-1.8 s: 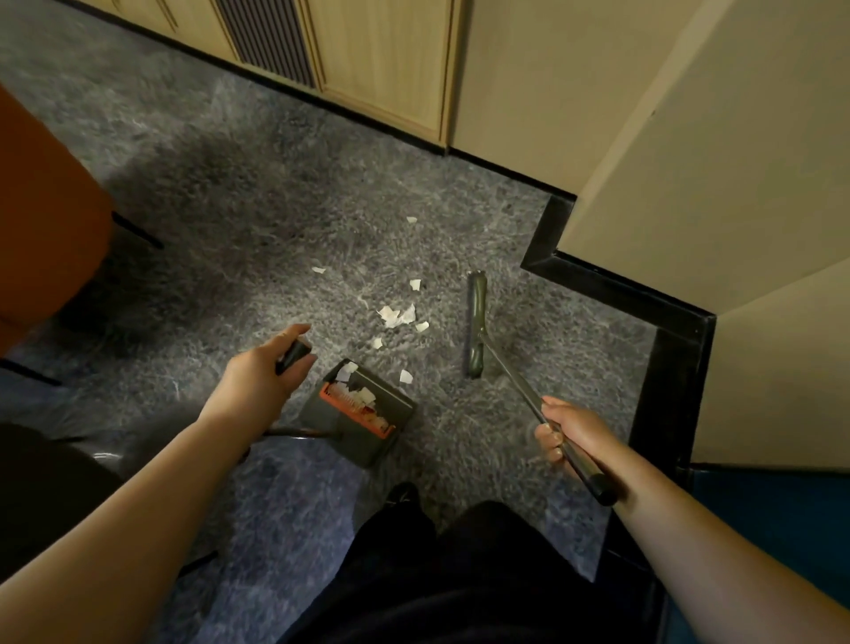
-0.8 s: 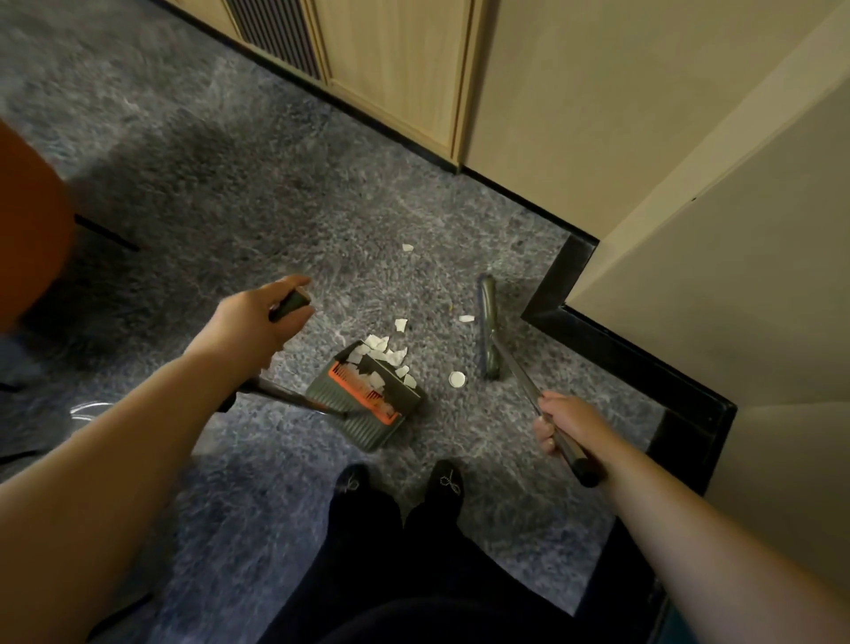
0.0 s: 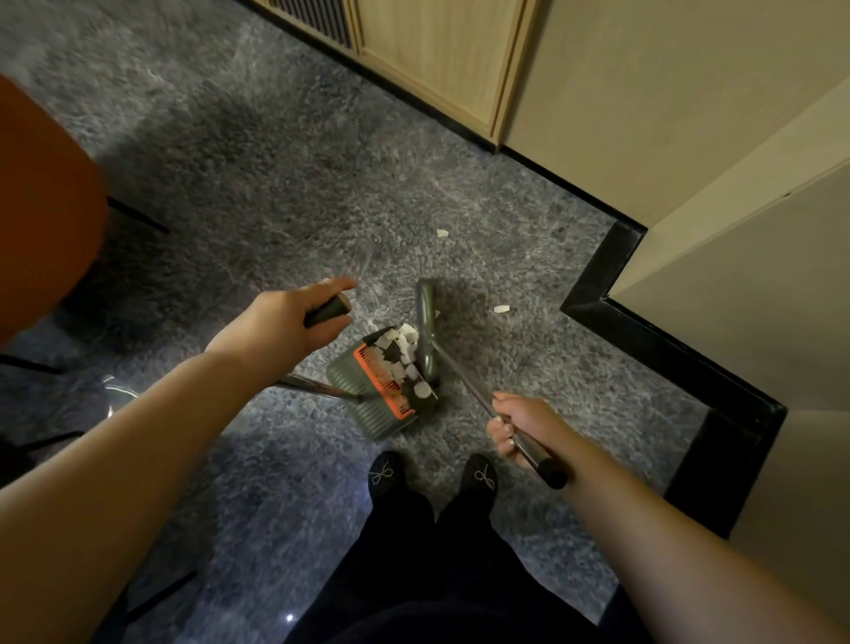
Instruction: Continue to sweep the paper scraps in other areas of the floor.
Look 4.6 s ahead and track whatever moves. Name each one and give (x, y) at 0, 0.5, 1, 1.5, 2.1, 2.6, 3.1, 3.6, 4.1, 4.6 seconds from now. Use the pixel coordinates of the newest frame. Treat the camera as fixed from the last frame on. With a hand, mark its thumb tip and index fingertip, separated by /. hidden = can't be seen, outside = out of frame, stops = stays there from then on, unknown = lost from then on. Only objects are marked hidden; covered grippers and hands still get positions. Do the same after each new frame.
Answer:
broom with metal handle: (467, 381) (483, 332) (424, 349) (410, 386) (400, 337) (416, 378) (546, 310) (531, 276) (456, 227) (446, 189)
green long-handled dustpan with orange comb: (381, 385) (343, 377) (319, 373) (311, 385) (293, 380) (298, 389) (357, 326) (393, 265) (351, 194) (286, 164)
left hand: (343, 316)/(351, 273) (304, 324)/(307, 276) (285, 332)/(285, 283) (284, 338)/(289, 293) (282, 330)/(284, 284) (272, 339)/(275, 294) (303, 273)/(303, 234) (327, 206)/(325, 168) (290, 151)/(285, 117) (212, 125)/(207, 88)
right hand: (493, 407)/(487, 393) (505, 363)/(504, 348) (446, 377)/(439, 363) (444, 416)/(440, 396) (427, 361)/(420, 348) (454, 408)/(451, 389) (563, 340)/(553, 331) (546, 298)/(537, 290) (477, 247)/(468, 245) (465, 207)/(460, 201)

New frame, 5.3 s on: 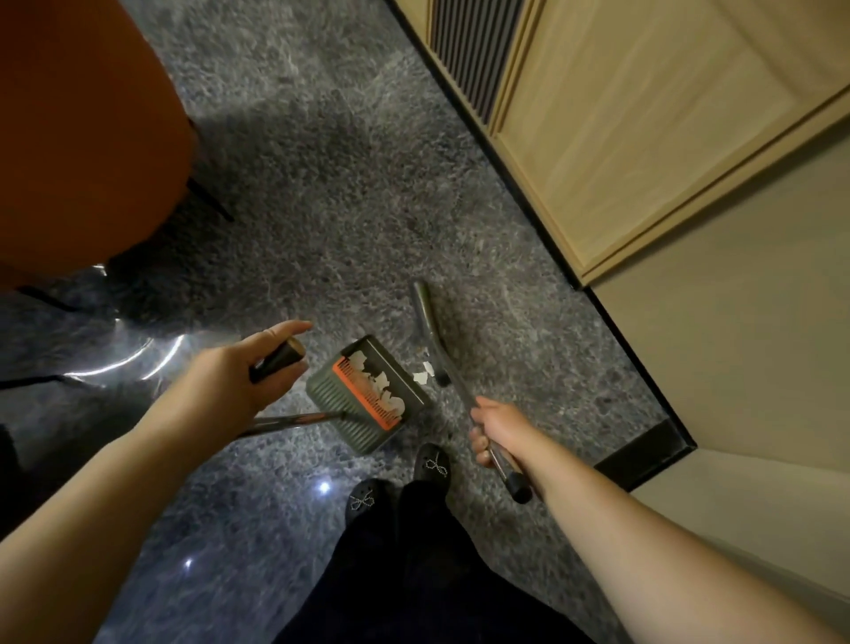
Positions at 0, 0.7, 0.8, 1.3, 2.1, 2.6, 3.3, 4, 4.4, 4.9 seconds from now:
broom with metal handle: (461, 386) (429, 365) (426, 354) (368, 409) (342, 447) (310, 456) (311, 448) (288, 464) (309, 452) (266, 473)
green long-handled dustpan with orange comb: (365, 394) (252, 419) (248, 423) (220, 437) (147, 491) (140, 493) (134, 501) (130, 507) stops
left hand: (301, 370)/(308, 320) (156, 403)/(146, 352) (161, 391)/(154, 345) (165, 380)/(168, 329) (119, 438)/(129, 382) (115, 414)/(128, 365) (92, 443)/(103, 389) (84, 453)/(94, 399) (93, 449)/(104, 396) (85, 453)/(94, 399)
right hand: (475, 418)/(459, 403) (450, 389)/(446, 367) (447, 380)/(441, 362) (391, 436)/(378, 422) (363, 477)/(367, 444) (331, 481)/(324, 463) (331, 474)/(331, 449) (314, 495)/(319, 463) (323, 482)/(322, 456) (290, 506)/(294, 475)

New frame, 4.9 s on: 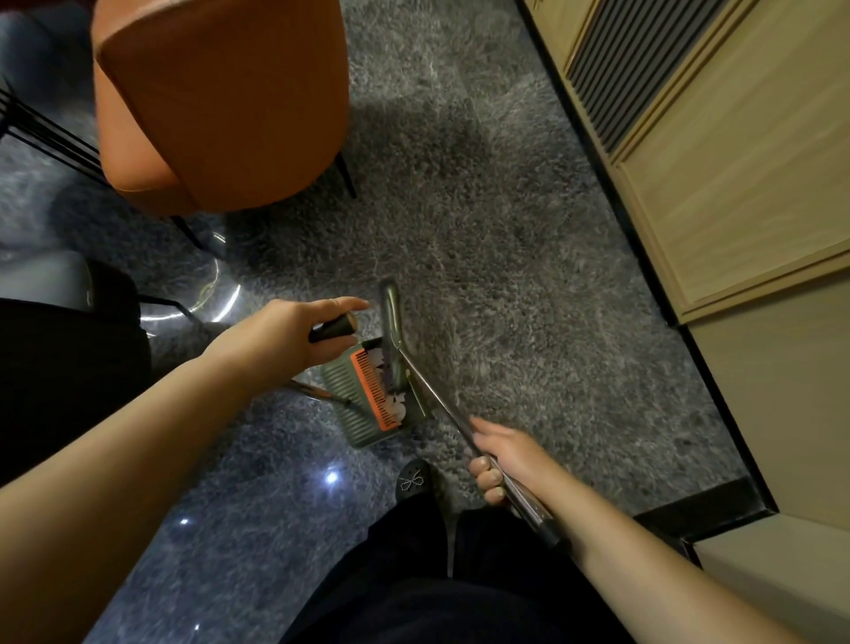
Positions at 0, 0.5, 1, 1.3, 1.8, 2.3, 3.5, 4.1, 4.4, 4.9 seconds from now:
broom with metal handle: (446, 406) (476, 374) (486, 387) (498, 392) (470, 387) (478, 402) (493, 383) (542, 294) (578, 190) (582, 50)
green long-handled dustpan with orange comb: (372, 393) (373, 390) (376, 389) (378, 389) (383, 390) (379, 395) (377, 389) (431, 281) (494, 155) outside
left hand: (348, 340)/(364, 295) (353, 335)/(369, 290) (362, 325)/(375, 281) (368, 327)/(382, 281) (373, 338)/(388, 292) (365, 342)/(379, 297) (341, 353)/(355, 302) (386, 236)/(385, 188) (451, 113)/(446, 71) outside
right hand: (472, 439)/(466, 416) (500, 392)/(500, 393) (526, 415)/(521, 411) (528, 421)/(519, 404) (492, 411)/(482, 395) (511, 431)/(503, 407) (520, 414)/(516, 393) (575, 325)/(567, 308) (614, 214)/(601, 208) (612, 66)/(603, 69)

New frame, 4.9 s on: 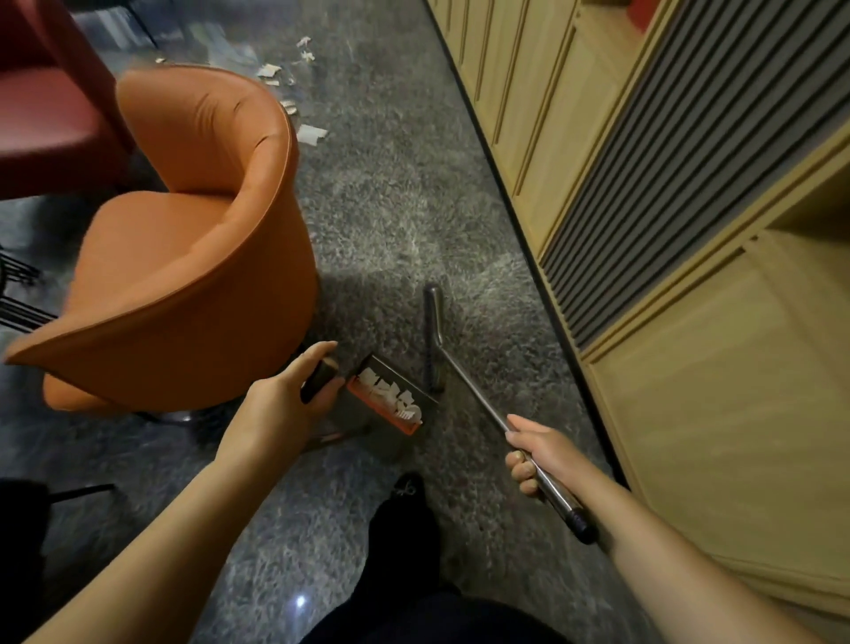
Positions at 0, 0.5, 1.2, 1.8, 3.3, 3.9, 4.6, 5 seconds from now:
broom with metal handle: (483, 400) (482, 266) (460, 97) (417, 24) outside outside outside outside
green long-handled dustpan with orange comb: (382, 406) (401, 244) (402, 74) (349, 9) outside outside outside outside
large white paper sheet: (311, 134) (311, 134) (311, 134) (311, 134) (311, 134) (290, 57) outside outside
left hand: (334, 383)/(332, 338) (374, 218)/(368, 190) (365, 59)/(351, 40) outside outside outside outside outside
right hand: (507, 436)/(508, 414) (502, 287)/(503, 278) (479, 104)/(474, 106) (434, 26)/(433, 32) outside outside outside outside

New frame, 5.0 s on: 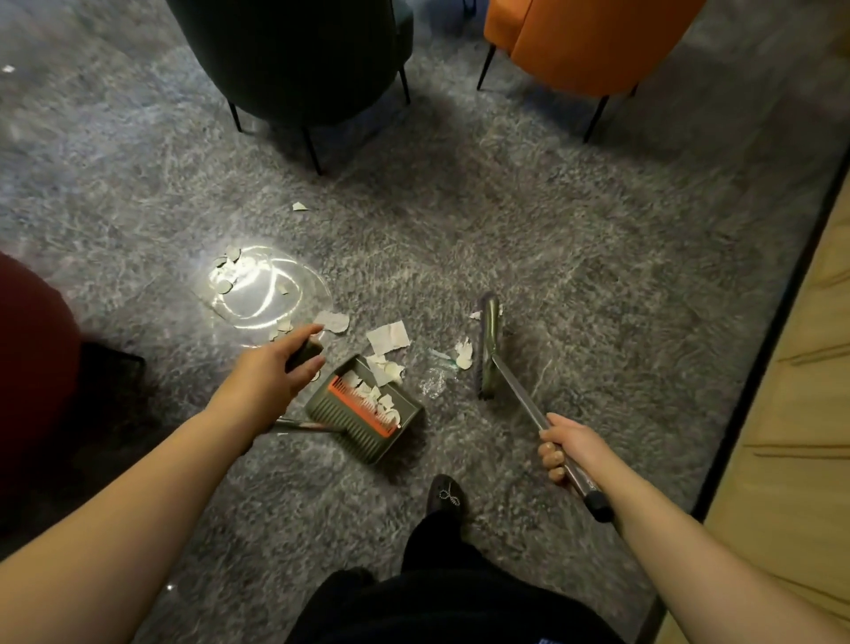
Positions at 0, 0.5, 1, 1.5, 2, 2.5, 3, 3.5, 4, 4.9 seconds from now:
broom with metal handle: (523, 397) (534, 316) (491, 333) (441, 372) (442, 328) (382, 378) (381, 386) (397, 310) (381, 286) (350, 315)
green long-handled dustpan with orange comb: (363, 410) (385, 359) (382, 345) (358, 356) (305, 360) (287, 369) (270, 387) (265, 374) (278, 339) (260, 356)
large white paper sheet: (381, 370) (398, 326) (398, 326) hidden hidden hidden hidden hidden hidden hidden
square white paper scrap: (388, 337) (388, 337) (388, 337) (381, 321) (332, 306) (332, 306) (332, 306) (332, 306) (333, 292) (293, 339)
oblong torn white paper scrap: (332, 321) (332, 321) (332, 321) (332, 321) (332, 321) (332, 321) (323, 331) (296, 367) stops
left hand: (321, 359)/(321, 325) (342, 324)/(341, 290) (340, 328)/(340, 292) (324, 334)/(322, 298) (272, 333)/(272, 292) (259, 346)/(259, 306) (243, 356)/(242, 313) (220, 350)/(215, 313) (235, 326)/(212, 286) (208, 364)/(185, 323)
right hand: (543, 440)/(546, 414) (546, 345)/(547, 330) (506, 363)/(505, 348) (455, 402)/(459, 383) (460, 352)/(463, 334) (404, 403)/(399, 390) (414, 410)/(411, 392) (424, 331)/(421, 314) (408, 288)/(401, 284) (389, 309)/(376, 307)

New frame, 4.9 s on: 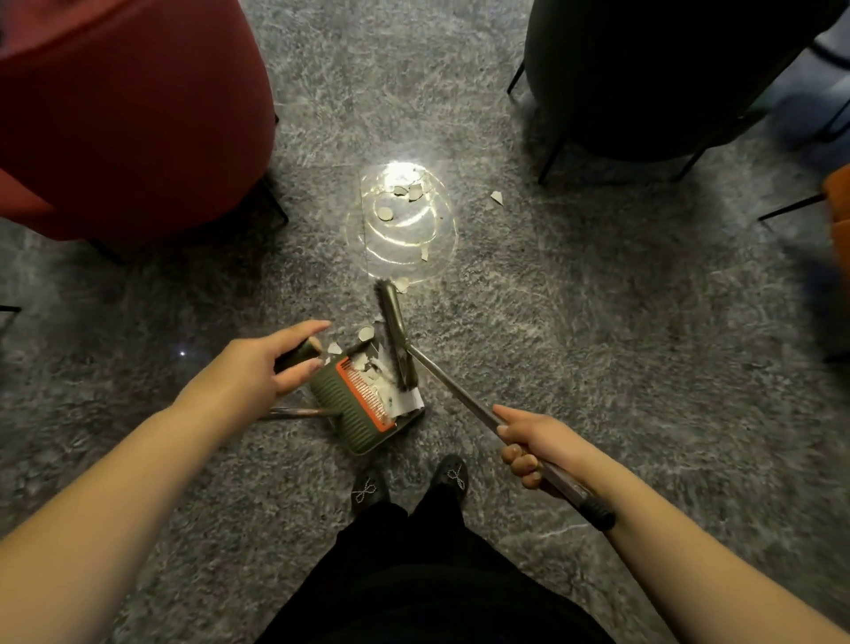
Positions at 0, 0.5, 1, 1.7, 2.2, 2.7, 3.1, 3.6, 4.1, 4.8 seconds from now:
broom with metal handle: (465, 396) (450, 359) (429, 369) (445, 274) (434, 262) (394, 307) (414, 290) (382, 302) (367, 332) (370, 328)
green long-handled dustpan with orange comb: (364, 397) (289, 429) (211, 431) (261, 317) (314, 255) (288, 281) (280, 289) (272, 283) (268, 290) (267, 288)
square white paper scrap: (402, 398) (335, 414) (263, 411) (303, 313) (350, 246) hidden hidden hidden hidden hidden
left hand: (320, 362)/(332, 319) (202, 391)/(197, 351) (127, 370)/(127, 330) (214, 251)/(224, 216) (277, 197)/(285, 161) (252, 238)/(254, 196) (252, 242)/(251, 200) (249, 237)/(245, 194) (252, 239)/(251, 200) (249, 239)/(245, 196)
right hand: (504, 432)/(493, 407) (478, 395)/(477, 370) (451, 399)/(453, 377) (468, 304)/(467, 286) (464, 278)/(446, 272) (424, 324)/(406, 311) (435, 318)/(439, 309) (407, 337)/(392, 332) (389, 359)/(386, 352) (392, 356)/(395, 343)

